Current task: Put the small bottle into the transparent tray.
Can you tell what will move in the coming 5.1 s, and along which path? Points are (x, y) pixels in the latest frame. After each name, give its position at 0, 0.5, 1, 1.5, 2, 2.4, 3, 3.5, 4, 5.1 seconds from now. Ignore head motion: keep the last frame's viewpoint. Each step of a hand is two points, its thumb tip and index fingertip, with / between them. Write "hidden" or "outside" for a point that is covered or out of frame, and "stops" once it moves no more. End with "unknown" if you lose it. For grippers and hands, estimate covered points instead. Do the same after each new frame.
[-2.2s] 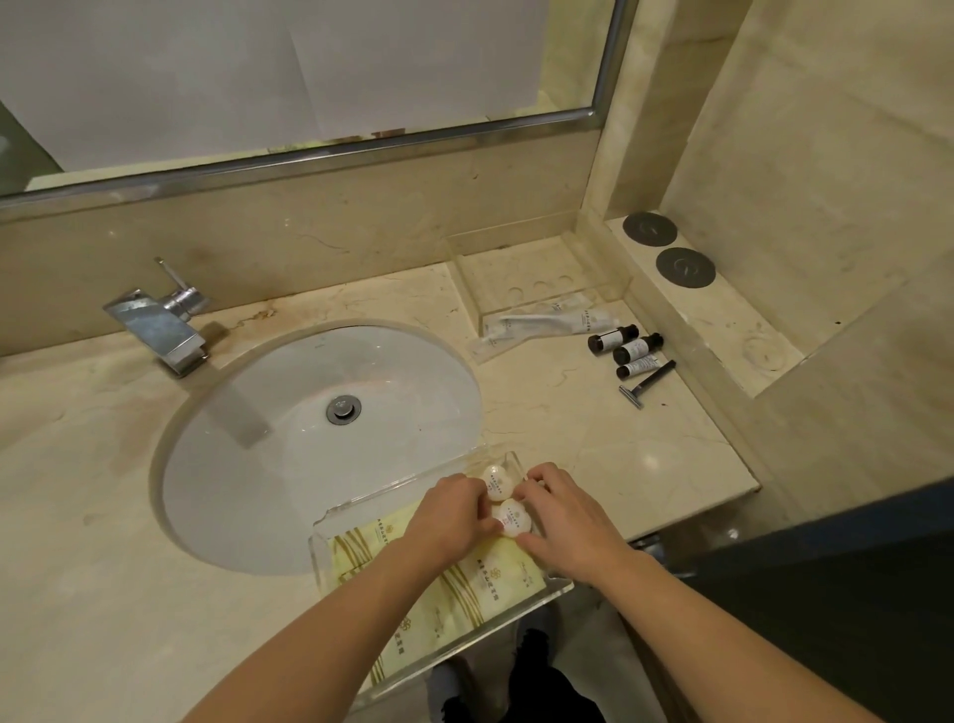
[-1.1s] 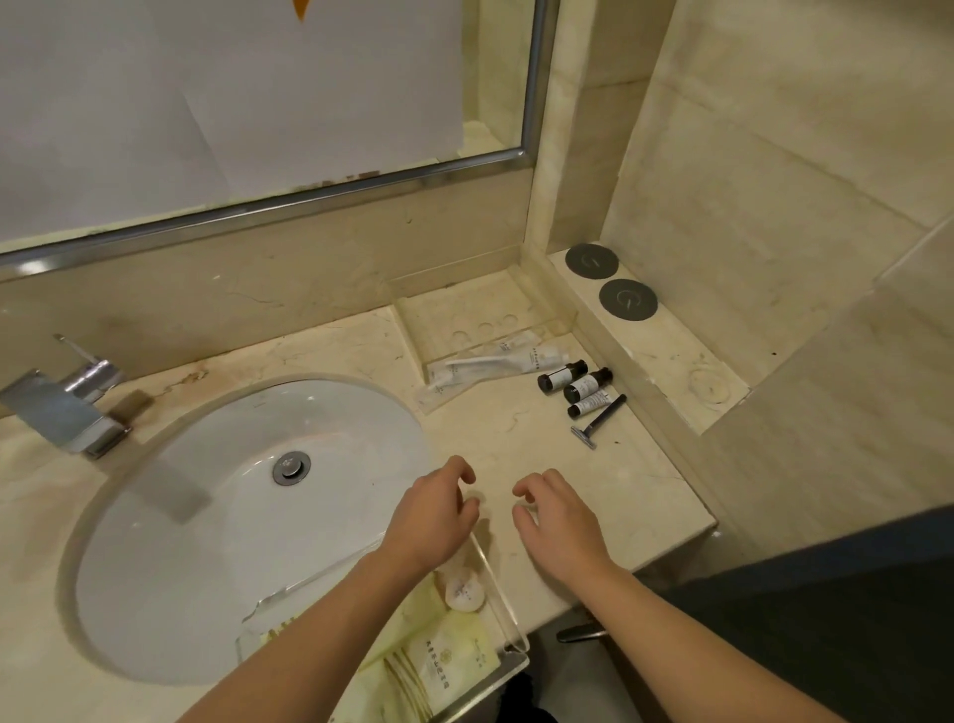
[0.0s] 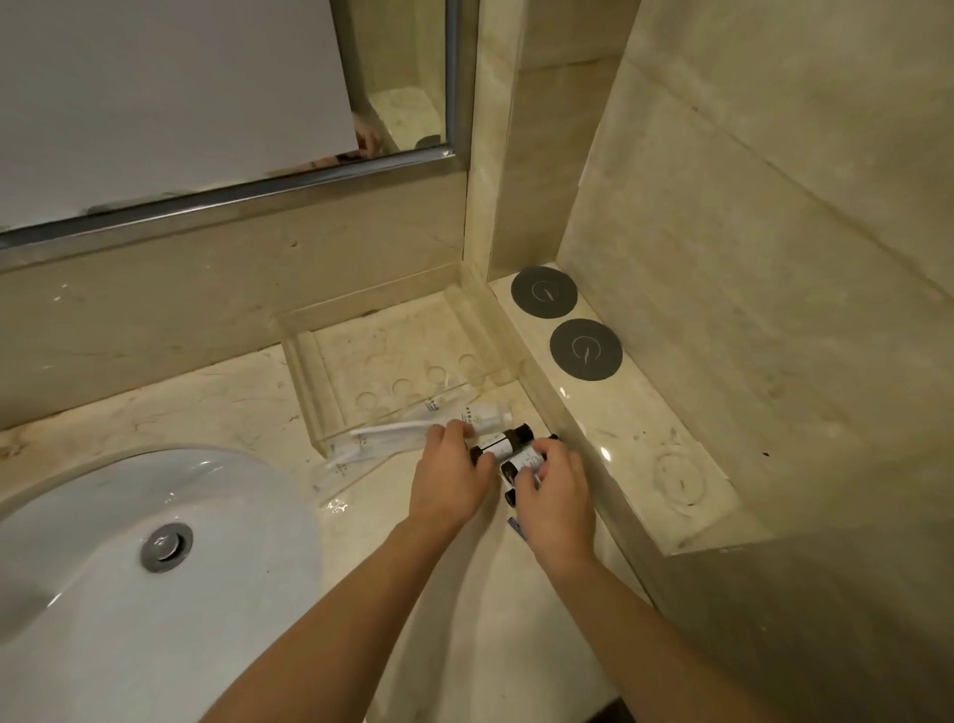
small dark bottle with white label: (501, 444) (489, 440) (419, 467) (300, 604) outside outside outside outside outside outside
small dark bottle with white label: (528, 459) (521, 455) (491, 458) (400, 555) outside outside outside outside outside outside
left hand: (486, 449)/(472, 430) (481, 453)/(468, 446) (410, 493)/(401, 467) (285, 634)/(282, 599) outside outside outside outside outside outside
right hand: (528, 466)/(533, 440) (495, 468)/(521, 435) (491, 445)/(494, 428) (407, 539)/(408, 531) (292, 721)/outside outside outside outside outside outside/(305, 704)

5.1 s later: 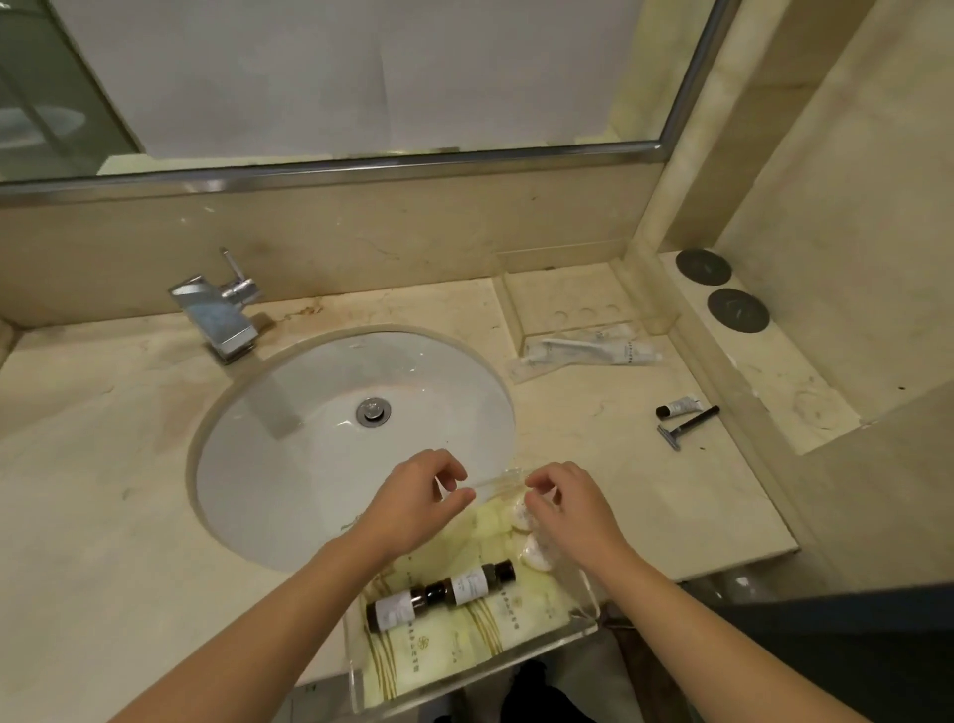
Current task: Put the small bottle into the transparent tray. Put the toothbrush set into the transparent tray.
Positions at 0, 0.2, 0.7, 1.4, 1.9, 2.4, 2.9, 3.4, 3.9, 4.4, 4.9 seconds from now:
toothbrush set in clear wrappers: (584, 352) (584, 352) (584, 352) (582, 354) (585, 359) (559, 395) (497, 467) (468, 506) (462, 509) (459, 527) (449, 530)
left hand: (472, 489)/(466, 479) (491, 432)/(486, 431) (517, 371)/(495, 375) (513, 368)/(514, 373) (501, 365)/(503, 359) (475, 395)/(489, 383) (388, 486)/(407, 476) (372, 532)/(369, 531) (376, 533)/(360, 530) (362, 527)/(342, 531) (380, 556)/(335, 533)
right hand: (529, 495)/(523, 483) (579, 456)/(574, 452) (637, 373)/(646, 364) (626, 355)/(642, 365) (651, 358)/(659, 353) (639, 390)/(643, 385) (579, 443)/(580, 442) (552, 473)/(543, 485) (536, 466)/(544, 461) (539, 495)/(537, 498) (523, 506)/(535, 515)

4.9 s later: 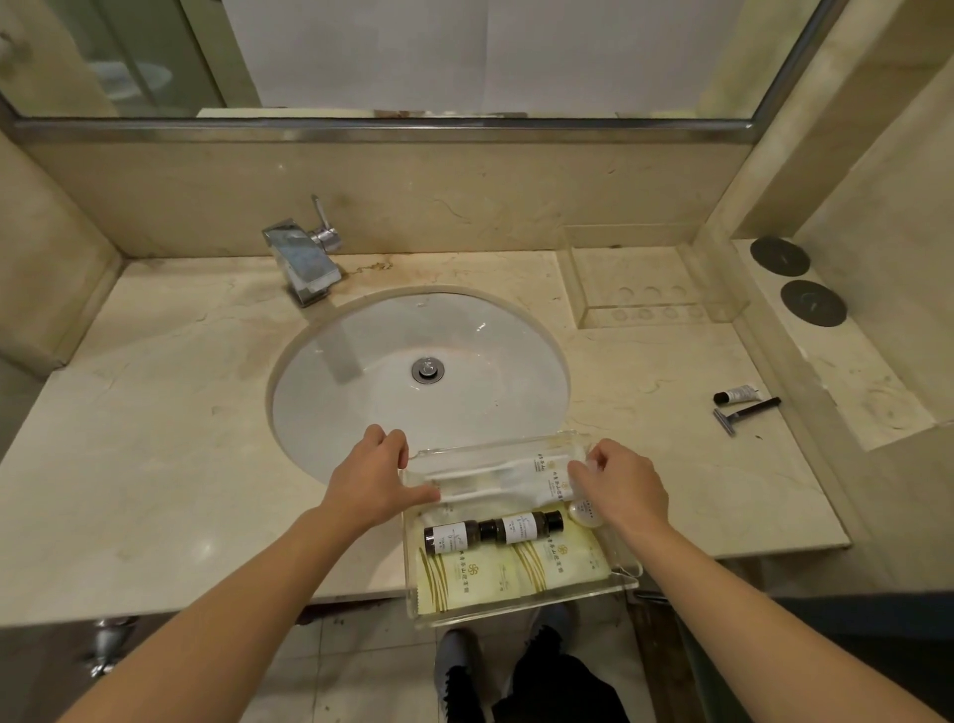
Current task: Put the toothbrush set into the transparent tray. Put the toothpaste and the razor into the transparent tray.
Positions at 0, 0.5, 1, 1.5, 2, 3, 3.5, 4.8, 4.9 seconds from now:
small white toothpaste tube: (736, 395) (736, 395) (736, 395) (736, 395) (736, 395) (712, 387) (639, 397) (516, 496) (520, 500)
dark disposable razor: (748, 411) (748, 411) (748, 411) (748, 411) (748, 411) (745, 400) (675, 389) (573, 483) (575, 492)
left hand: (439, 490)/(400, 464) (446, 495)/(403, 464) (479, 460)/(445, 443) (610, 414)/(603, 412) (695, 393)/(689, 394) (701, 375)/(700, 380) (623, 382)/(635, 404) (510, 499)/(500, 481) (512, 504)/(508, 489)
right hand: (577, 463)/(588, 474) (568, 469)/(594, 456) (594, 450)/(603, 454) (677, 442)/(673, 450) (735, 422)/(736, 403) (739, 400)/(730, 404) (676, 399)/(664, 378) (588, 502)/(584, 493) (593, 506)/(587, 501)

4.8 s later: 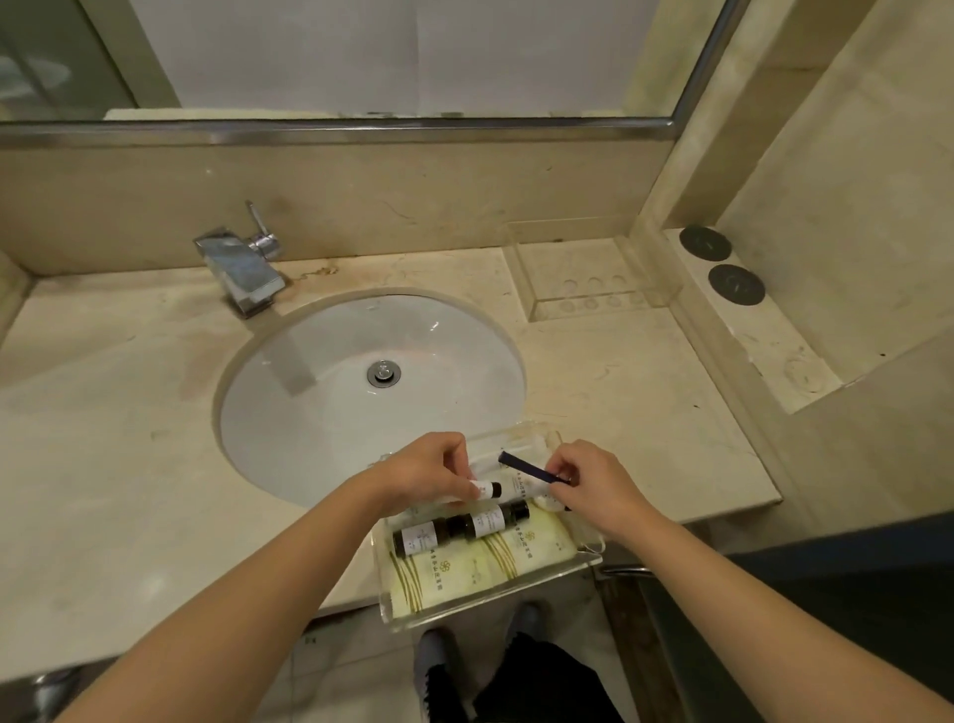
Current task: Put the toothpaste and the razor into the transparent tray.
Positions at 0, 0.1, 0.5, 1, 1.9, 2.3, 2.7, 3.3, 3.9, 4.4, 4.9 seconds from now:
small white toothpaste tube: (481, 489) (486, 492) (490, 523) (487, 541) (485, 556) (469, 548) (469, 548) (467, 553) (479, 525) (523, 517) (536, 553)
dark disposable razor: (535, 471) (538, 479) (542, 507) (550, 544) stops
left hand: (476, 493)/(464, 476) (478, 498)/(473, 484) (484, 523)/(485, 515) (486, 542)/(485, 526) (484, 546)/(486, 534) (434, 510)/(425, 507) (409, 513)/(357, 514) (444, 552)/(373, 488) (444, 531)/(370, 487) (460, 538)/(402, 467) (508, 547)/(461, 466)
right hand: (551, 488)/(546, 480) (555, 491)/(549, 486) (556, 508)/(551, 506) (562, 534)/(556, 531) (554, 531)/(548, 522) (562, 479)/(564, 472) (575, 472)/(578, 463) (484, 550)/(487, 526) (500, 535)/(508, 525) (544, 525)/(550, 516) (555, 553)/(560, 540)

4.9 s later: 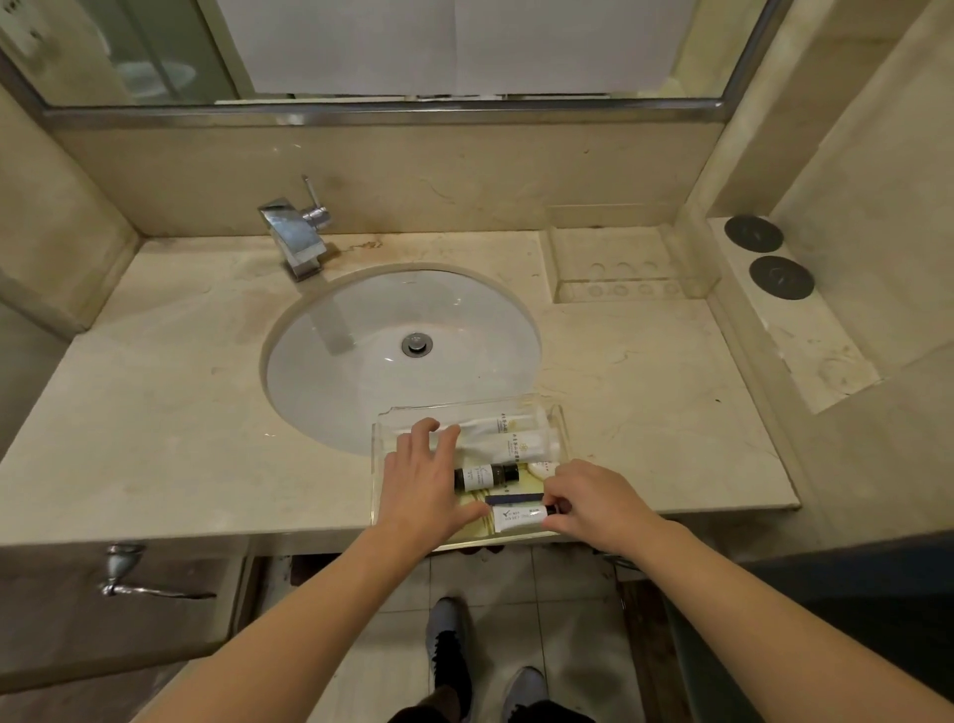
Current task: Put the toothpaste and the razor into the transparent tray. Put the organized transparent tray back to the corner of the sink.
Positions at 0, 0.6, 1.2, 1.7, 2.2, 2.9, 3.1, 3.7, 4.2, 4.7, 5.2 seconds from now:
small white toothpaste tube: (523, 516) (658, 368) stops
transparent tray with yellow packets: (474, 474) (472, 475) (472, 468) (523, 411) (609, 363) (631, 340) (608, 338) (601, 327) (602, 310) (603, 303) (606, 288)
left hand: (491, 500)/(457, 422) (390, 460)/(361, 435) (376, 452)/(378, 471) (434, 380)/(436, 397) (528, 325)/(529, 347) (555, 317)/(560, 329) (531, 315)/(530, 333) (548, 296)/(533, 304) (555, 300)/(541, 316) (555, 297)/(541, 317) (549, 290)/(521, 296)
right hand: (536, 515)/(545, 504) (555, 469)/(562, 472) (574, 454)/(573, 476) (626, 418)/(620, 439) (709, 379)/(692, 395) (725, 355)/(713, 368) (701, 346)/(691, 361) (691, 341)/(680, 355) (680, 330)/(671, 338) (658, 314)/(671, 331) (663, 298)/(687, 324)

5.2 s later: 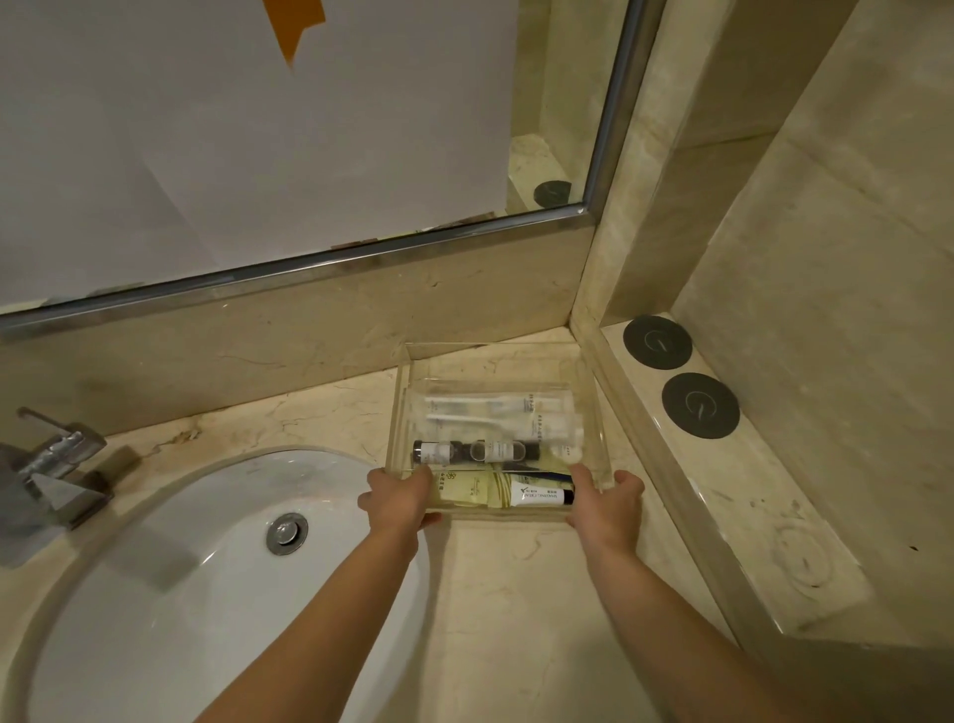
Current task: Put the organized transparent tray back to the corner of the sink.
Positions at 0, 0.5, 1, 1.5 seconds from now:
transparent tray with yellow packets: (498, 452) (500, 429) (509, 402) (511, 389)
clear acrylic case with round holes: (496, 411) (498, 408) (508, 392) (511, 383)
left hand: (426, 470)/(396, 473) (421, 461)/(407, 461) (445, 460)/(446, 456) (458, 460)/(454, 451)
right hand: (569, 463)/(607, 471) (580, 446)/(591, 453) (565, 425)/(613, 427) (572, 407)/(611, 403)

